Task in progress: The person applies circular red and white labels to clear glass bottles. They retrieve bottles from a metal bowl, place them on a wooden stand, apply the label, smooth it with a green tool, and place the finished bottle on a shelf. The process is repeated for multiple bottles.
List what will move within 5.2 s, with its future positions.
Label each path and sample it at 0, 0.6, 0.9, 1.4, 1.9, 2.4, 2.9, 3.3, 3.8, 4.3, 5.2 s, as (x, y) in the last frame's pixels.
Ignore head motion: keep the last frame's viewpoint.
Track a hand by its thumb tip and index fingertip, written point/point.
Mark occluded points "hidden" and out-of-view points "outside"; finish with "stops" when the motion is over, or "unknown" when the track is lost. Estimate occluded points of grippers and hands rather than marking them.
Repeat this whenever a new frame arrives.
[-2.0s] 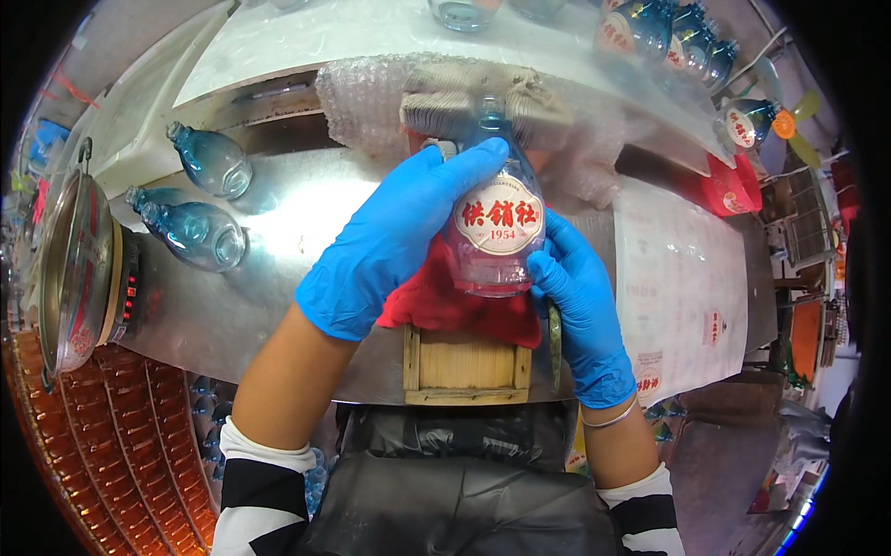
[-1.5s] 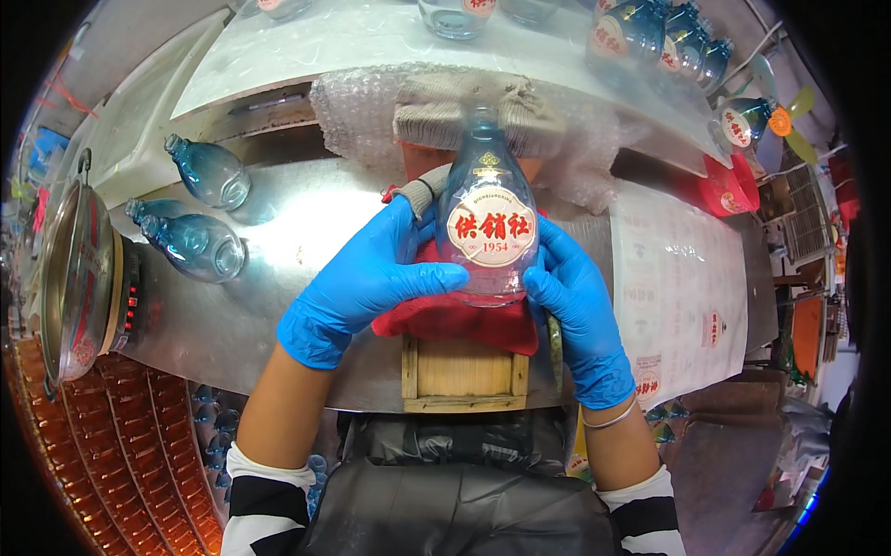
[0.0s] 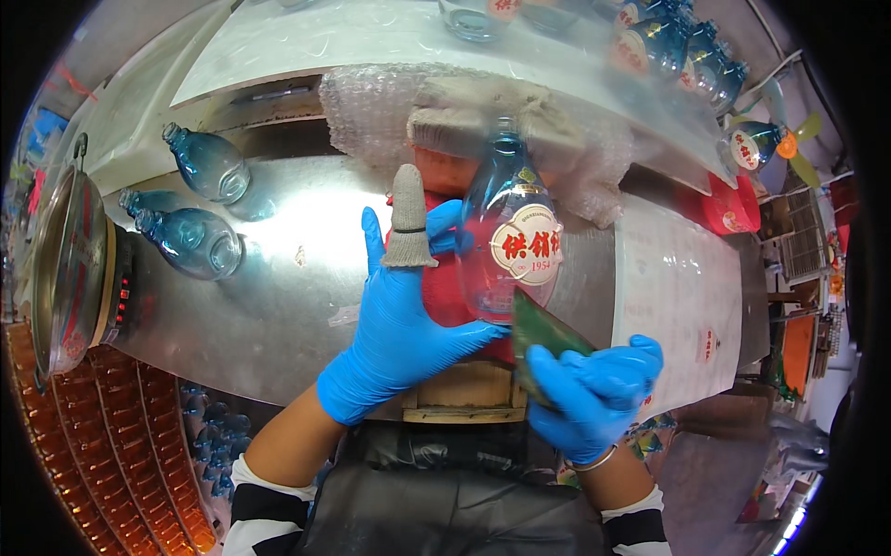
flat green scraper: (546, 345) (554, 312) (618, 275) (608, 287) (606, 282) (599, 285) (607, 283) (607, 285) (620, 230) (566, 208) (561, 317)
left hand: (501, 324)/(458, 208) (480, 322)/(414, 176) (437, 184)/(461, 186) (508, 169)/(524, 194) (497, 161)/(512, 191) (521, 165)/(517, 195) (524, 199)/(496, 202) (503, 178)/(511, 189) (507, 167)/(516, 177) (485, 151)/(512, 174) (476, 254)/(460, 202)
right hand: (533, 392)/(521, 383) (570, 338)/(554, 339) (642, 267)/(622, 265) (547, 209)/(549, 224) (547, 209)/(550, 218) (543, 204)/(541, 215) (546, 202)/(541, 213) (549, 206)/(543, 216) (621, 163)/(593, 195) (552, 209)/(561, 177) (523, 262)/(541, 252)

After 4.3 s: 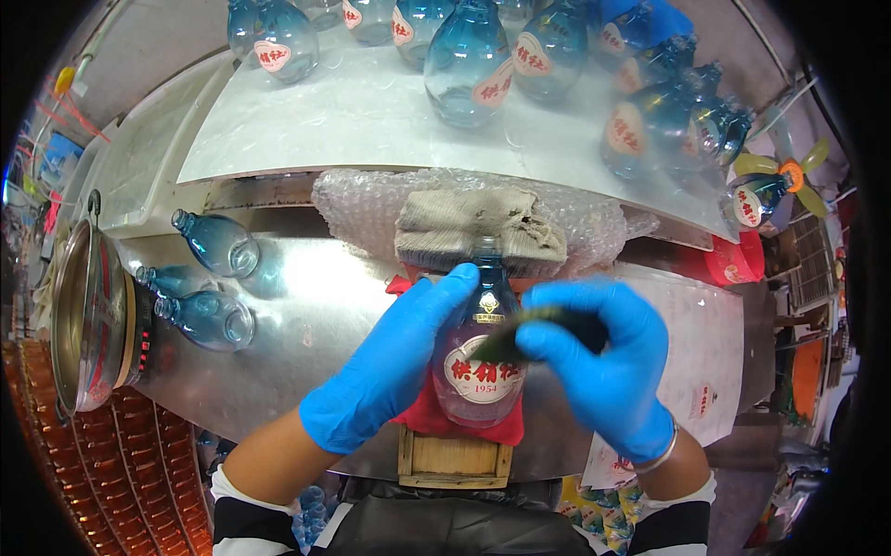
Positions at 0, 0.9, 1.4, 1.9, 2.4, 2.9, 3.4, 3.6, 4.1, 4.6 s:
blue gradient glass bottle: (480, 345) (483, 338) (482, 340) (482, 337) (481, 339) (491, 337) (501, 333) (496, 333) (490, 331) (470, 329)
flat green scraper: (540, 334) (539, 411) (534, 417) (544, 423) (551, 423) (567, 390) (470, 458) (527, 437) (572, 432) (557, 377)
left hand: (471, 266)/(500, 277) (462, 357)/(453, 296) (455, 351)/(455, 296) (445, 350)/(448, 292) (456, 399)/(434, 307) (516, 433)/(441, 336) (493, 410)/(436, 324) (473, 413)/(476, 353) (464, 405)/(454, 350) (474, 410)/(466, 314)
right hand: (526, 335)/(538, 302) (505, 363)/(526, 349) (504, 360)/(531, 357) (511, 356)/(525, 357) (519, 354)/(529, 356) (578, 310)/(556, 334) (511, 456)/(478, 454) (547, 446)/(534, 447) (559, 444)/(577, 429) (573, 398)/(566, 409)

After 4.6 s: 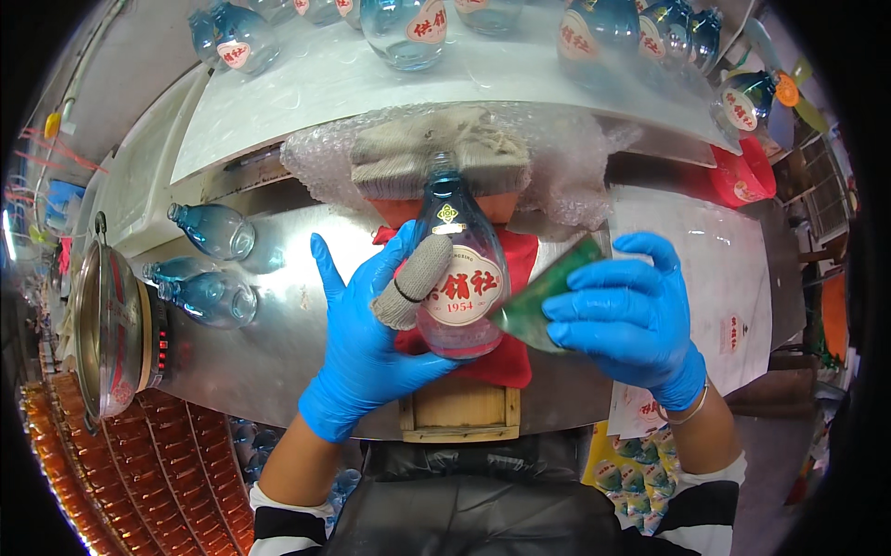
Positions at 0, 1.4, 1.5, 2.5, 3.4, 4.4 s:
blue gradient glass bottle: (457, 267) (462, 263) (458, 264) (299, 36) (285, 46) (285, 46)
blue gradient glass bottle: (212, 297) (212, 297) (212, 297) (207, 305) (453, 251) (430, 252)
flat green scraper: (547, 299) (528, 253) (536, 213) (330, 10) (740, 385) (764, 344)
round red and white label: (732, 334) (732, 334) (732, 334) (732, 334) (732, 334) (769, 288)
left hand: (468, 350)/(439, 243) (470, 343)/(427, 231) (462, 349)/(423, 236) (248, 308)/(184, 320) (462, 261)/(392, 192) (477, 333)/(377, 224)
right hand: (572, 324)/(561, 333) (530, 276)/(532, 246) (542, 200)/(540, 187) outside (760, 319)/(747, 341) (784, 287)/(783, 291)

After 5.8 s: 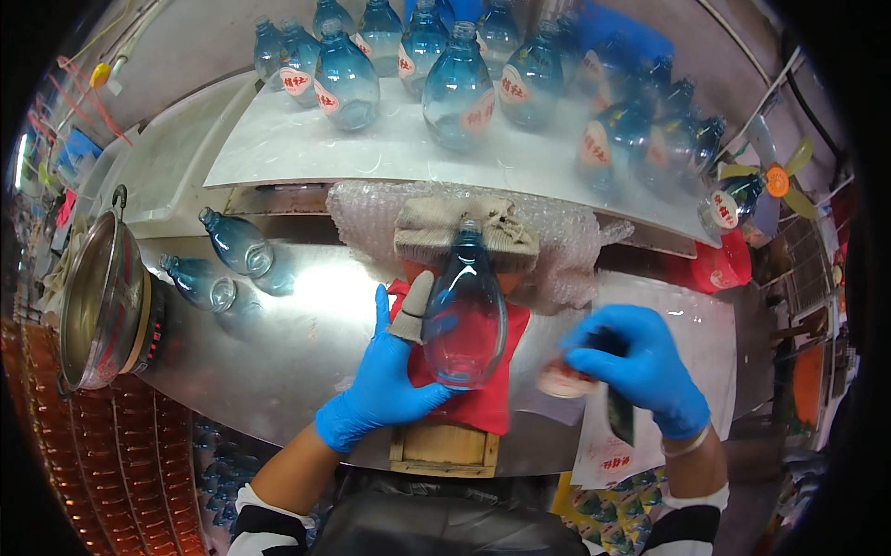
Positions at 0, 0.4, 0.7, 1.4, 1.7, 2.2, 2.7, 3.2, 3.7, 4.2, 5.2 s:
flat green scraper: (618, 403) (544, 389) (538, 398) (500, 438) (519, 418) (511, 420) (517, 412) (548, 382) (519, 386) (495, 387) (483, 420)
round red and white label: (564, 377) (469, 343) (467, 335) (466, 332) (471, 319) (471, 312) (469, 311) (470, 310) (471, 310) (470, 313) (456, 332)
left hand: (463, 387)/(432, 281) (471, 375)/(433, 275) (455, 332)/(443, 276) (466, 280)/(478, 278) (433, 301)/(443, 277) (469, 276)/(485, 272) (442, 365)/(439, 283) (442, 362)/(438, 284) (442, 360)/(440, 283) (430, 373)/(430, 282) (443, 386)/(426, 285)
right hand: (574, 359)/(570, 347) (480, 333)/(473, 299) (501, 331)/(531, 318) (466, 380)/(504, 362) (501, 349)/(505, 352) (483, 357)/(507, 354) (488, 359)/(503, 354) (573, 314)/(535, 331) (540, 370)/(540, 374) (483, 413)/(488, 412) (503, 442)/(484, 447)

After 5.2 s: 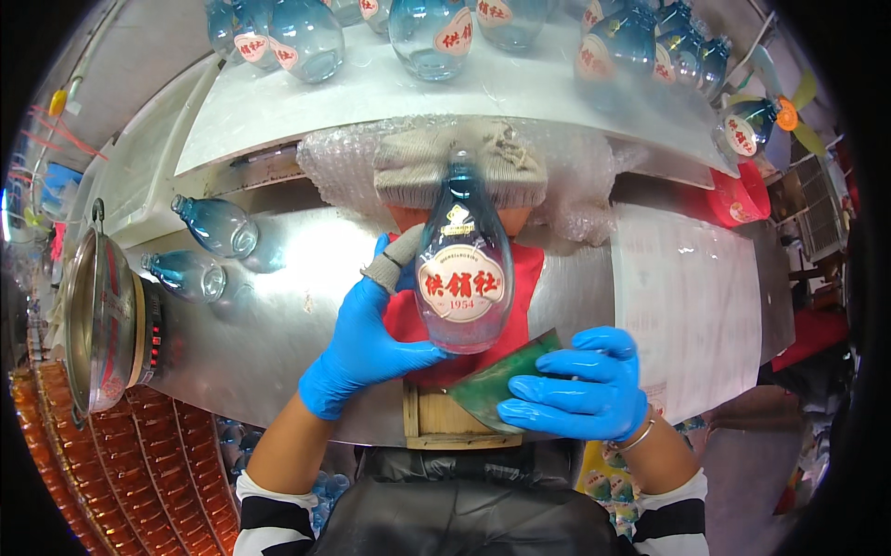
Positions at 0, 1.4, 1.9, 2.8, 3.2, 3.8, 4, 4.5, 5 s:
flat green scraper: (501, 384) (511, 350) (493, 144) (548, 352) (552, 356) (553, 358) (540, 352) (536, 353) (583, 284)
round red and white label: (461, 284) (469, 293) (468, 293) (485, 291) (476, 284) (471, 281) (474, 284) (472, 283) (481, 282)
left hand: (452, 349)/(419, 234) (468, 212)/(485, 229) (469, 310)/(433, 230) (453, 290)/(434, 219) (432, 276)/(422, 227) (420, 266)/(433, 229) (432, 257)/(443, 232) (429, 273)/(431, 233) (509, 360)/(449, 238)
right hand: (527, 406)/(506, 415) (529, 380)/(496, 394) (483, 151)/(485, 130) (501, 285)/(530, 285) (512, 273)/(524, 286) (510, 266)/(519, 288) (502, 261)/(514, 289) (504, 270)/(514, 290) (595, 218)/(571, 239)

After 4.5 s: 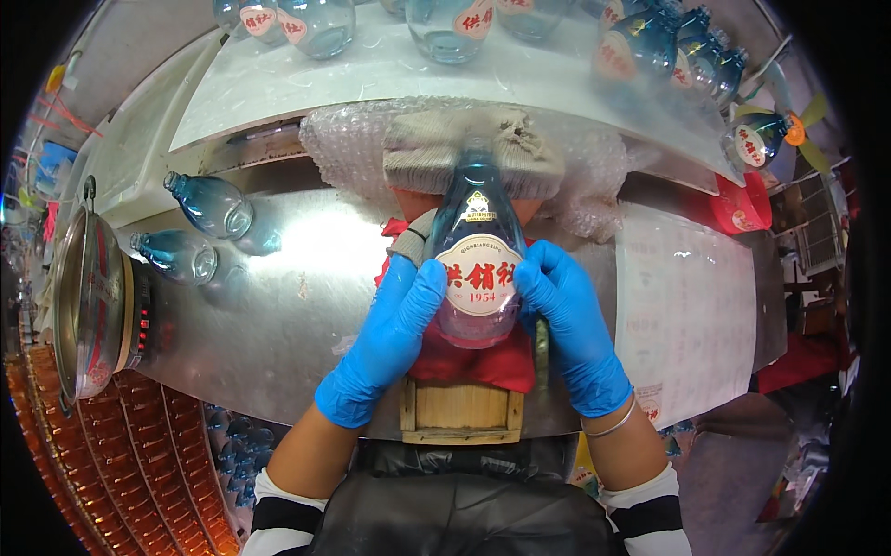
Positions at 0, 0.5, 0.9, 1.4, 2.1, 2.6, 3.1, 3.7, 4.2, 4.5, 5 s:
blue gradient glass bottle: (476, 253) (483, 251) (488, 250) (475, 253) (467, 249) (464, 258) (474, 263) (480, 264) (478, 265) (497, 308) (176, 115)
flat green scraper: (542, 350) (590, 282) (449, 311) (562, 298) (546, 345) (562, 307) (562, 348) (474, 384) (569, 340) (615, 315) (236, 82)
round red and white label: (479, 275) (490, 274) (493, 271) (478, 270) (467, 265) (464, 266) (482, 274) (486, 276) (480, 279) (503, 340) (183, 151)
left hand: (436, 263)/(437, 221) (513, 356)/(460, 227) (507, 350)/(432, 229) (482, 338)/(448, 233) (463, 331)/(498, 274) (472, 346)/(403, 217) (486, 354)/(427, 247) (481, 351)/(373, 243) (477, 348)/(441, 218) (490, 389)/(471, 248) (295, 319)/(173, 290)
right hand: (514, 263)/(521, 284) (606, 216)/(580, 236) (494, 352)/(459, 334) (567, 282)/(589, 274) (563, 322)/(567, 325) (566, 327)/(590, 312) (580, 364)/(571, 374) (498, 414)/(464, 422) (581, 341)/(575, 328) (559, 201)/(537, 175) (161, 52)/(181, 34)

